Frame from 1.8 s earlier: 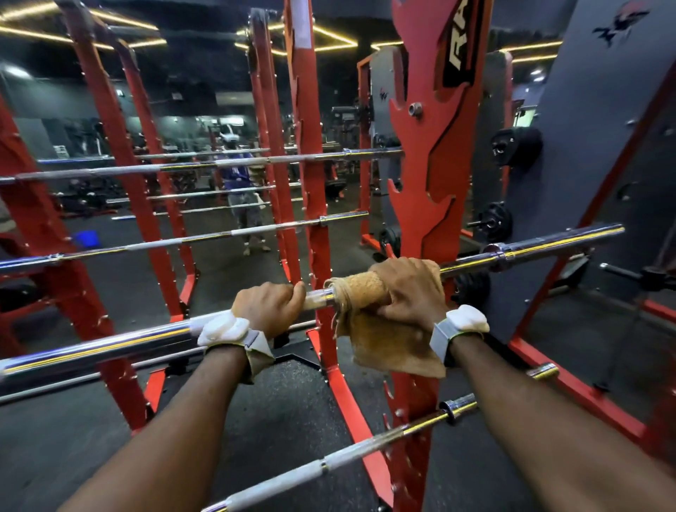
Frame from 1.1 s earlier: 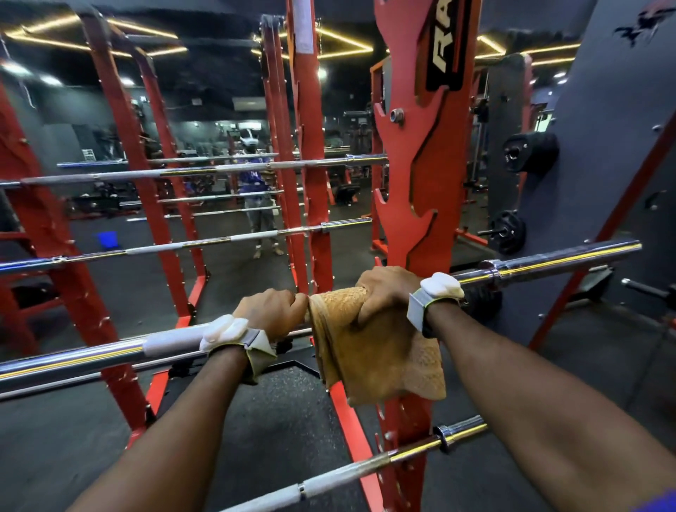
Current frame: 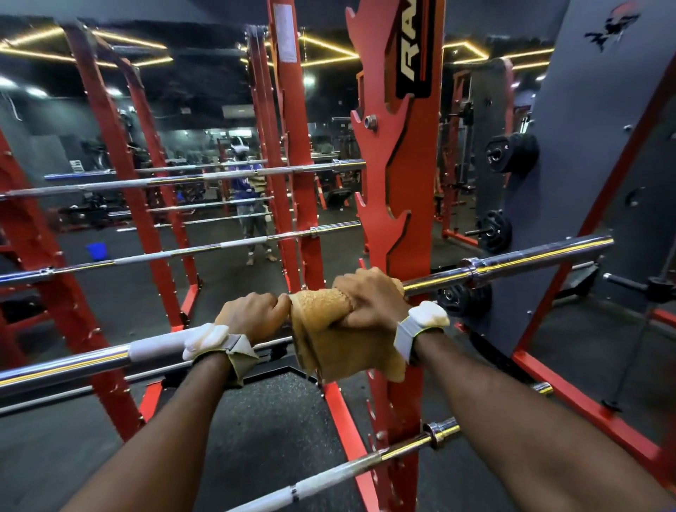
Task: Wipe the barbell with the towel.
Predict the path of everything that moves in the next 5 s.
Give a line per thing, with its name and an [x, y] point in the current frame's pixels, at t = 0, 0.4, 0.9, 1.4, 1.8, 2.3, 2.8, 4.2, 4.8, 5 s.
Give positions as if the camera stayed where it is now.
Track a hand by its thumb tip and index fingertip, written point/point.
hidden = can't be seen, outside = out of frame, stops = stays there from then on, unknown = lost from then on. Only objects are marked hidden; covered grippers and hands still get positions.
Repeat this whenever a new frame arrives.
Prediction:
tan towel: [343, 333] [335, 339] [371, 325] [494, 356] [468, 329] [439, 310] [441, 325] [441, 312] [431, 311] [440, 305]
left hand: [287, 292]/[273, 314] [302, 269]/[297, 298] [372, 252]/[378, 253] [435, 330]/[412, 334] [429, 281]/[421, 272] [413, 267]/[396, 263] [411, 263]/[396, 264] [383, 271]/[367, 289] stops
right hand: [340, 319]/[340, 297] [314, 317]/[316, 288] [373, 264]/[376, 255] [481, 284]/[488, 269] [490, 264]/[496, 260] [450, 264]/[444, 242] [427, 319]/[412, 271] [435, 320]/[420, 275] [417, 323]/[404, 281] [433, 320]/[422, 276]

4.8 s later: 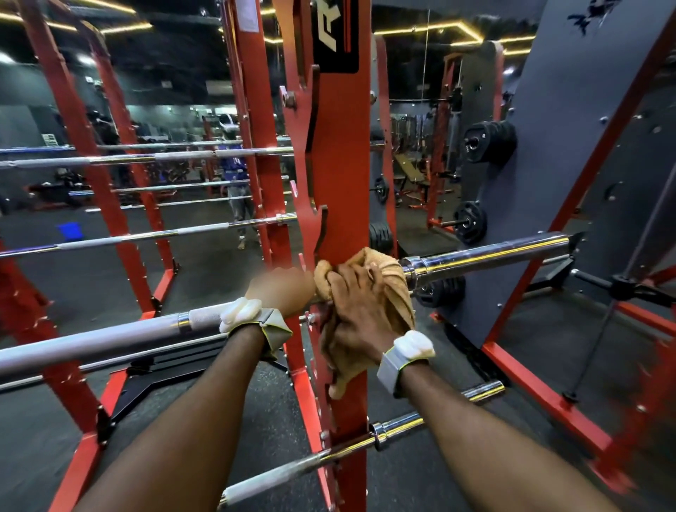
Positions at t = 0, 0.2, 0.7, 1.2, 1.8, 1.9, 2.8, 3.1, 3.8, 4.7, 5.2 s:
tan towel: [361, 315] [372, 308] [375, 314] [372, 310] [377, 327] [371, 325] [369, 322] [377, 322] [372, 312] [403, 312] [447, 293]
left hand: [311, 270]/[297, 287] [312, 271]/[296, 290] [312, 272]/[298, 288] [313, 272]/[297, 291] [312, 272]/[299, 288] [313, 272]/[300, 289] [312, 271]/[297, 289] [314, 271]/[297, 288] [312, 270]/[294, 289] [336, 269]/[329, 286] [385, 263]/[392, 267]
right hand: [345, 327]/[335, 280] [364, 324]/[355, 275] [377, 329]/[362, 271] [373, 325]/[357, 270] [370, 309]/[357, 273] [358, 313]/[343, 276] [358, 307]/[343, 277] [370, 302]/[373, 276] [372, 302]/[365, 277] [417, 295]/[395, 269] [456, 262]/[437, 237]

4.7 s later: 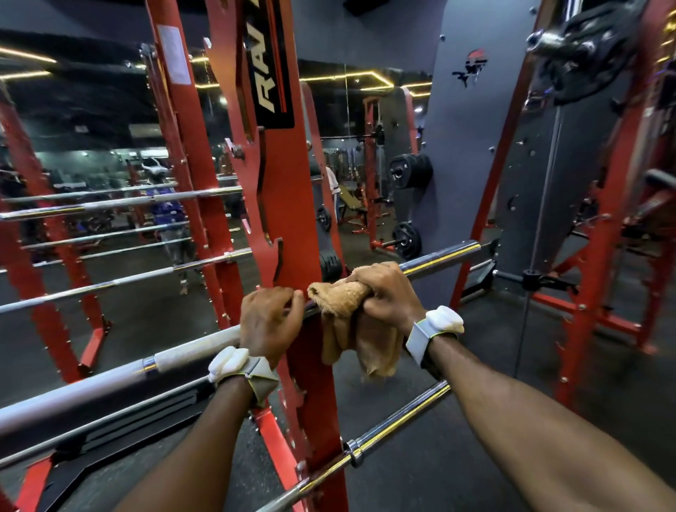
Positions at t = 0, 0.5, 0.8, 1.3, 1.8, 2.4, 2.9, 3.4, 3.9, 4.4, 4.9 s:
tan towel: [359, 322] [392, 300] [394, 305] [399, 299] [384, 302] [395, 299] [399, 304] [398, 301] [403, 309] [397, 307] [400, 292]
left hand: [296, 293]/[291, 310] [338, 282]/[344, 285] [343, 270]/[344, 276] [354, 268]/[352, 278] [349, 281]/[339, 288] [349, 278]/[340, 288] stops
right hand: [368, 306]/[347, 286] [395, 273]/[378, 255] [366, 287]/[349, 282] [395, 295]/[375, 275] [375, 307]/[361, 276] [378, 285]/[360, 264] [370, 271]/[366, 274] [375, 280]/[369, 275] [370, 272]/[371, 280] [363, 260]/[370, 274] [373, 261]/[377, 273]

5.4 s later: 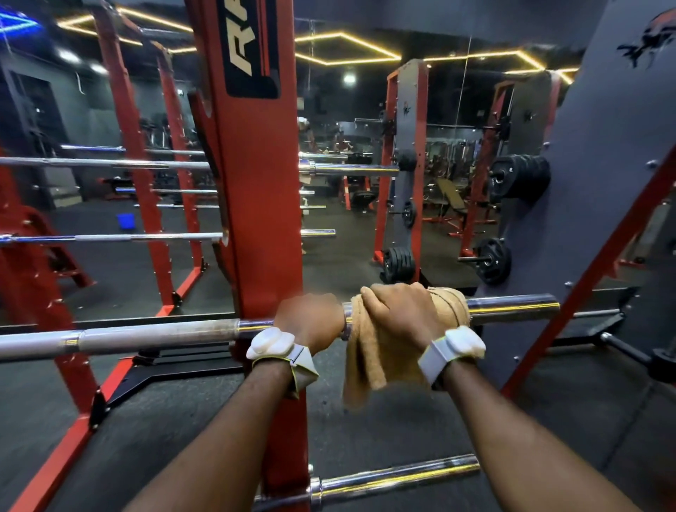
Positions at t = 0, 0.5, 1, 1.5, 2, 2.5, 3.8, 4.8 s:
tan towel: [399, 340] [388, 359] [387, 358] [387, 354] [394, 348] [392, 349] [412, 348] [447, 349]
right hand: [367, 288]/[376, 303] [359, 299]/[365, 304] [353, 299]/[359, 309] [355, 287]/[361, 304] [361, 289]/[367, 307] [360, 289]/[366, 304] [395, 309]/[395, 304] [430, 301]/[429, 302]

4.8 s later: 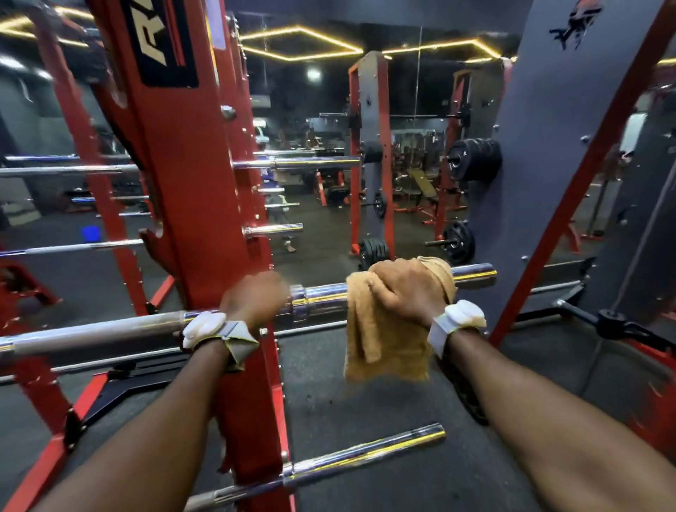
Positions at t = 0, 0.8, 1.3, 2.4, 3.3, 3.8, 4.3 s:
tan towel: [393, 322] [420, 318] [454, 304] [446, 313] [421, 318] [404, 317] [405, 326]
left hand: [279, 282]/[281, 289] [383, 267]/[374, 278] [384, 266]/[375, 278] [394, 256]/[376, 277] [387, 250]/[376, 266] [387, 248]/[380, 256] [383, 247]/[379, 252]
right hand: [373, 278]/[376, 280] [392, 271]/[396, 281] [434, 256]/[436, 270] [421, 258]/[424, 271] [383, 268]/[392, 275] [376, 279]/[372, 275] [377, 275]/[375, 275]

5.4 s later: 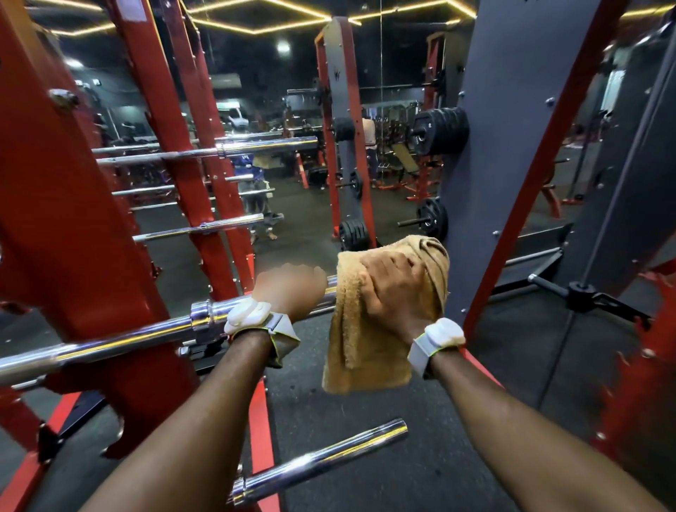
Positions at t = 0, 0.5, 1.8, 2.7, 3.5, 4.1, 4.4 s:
tan towel: [380, 315] [399, 289] [375, 309] [314, 331] [374, 315] [426, 301] [464, 283]
left hand: [316, 267]/[303, 287] [319, 264]/[302, 284] [311, 269]/[294, 284] [192, 286]/[189, 303] [302, 250]/[308, 249] [413, 250]/[407, 254] [430, 234]/[423, 236]
right hand: [366, 279]/[368, 271] [423, 234]/[411, 244] [355, 257]/[359, 274] [259, 288]/[273, 294] [343, 273]/[352, 269] [439, 270]/[452, 277] [468, 227]/[468, 239]

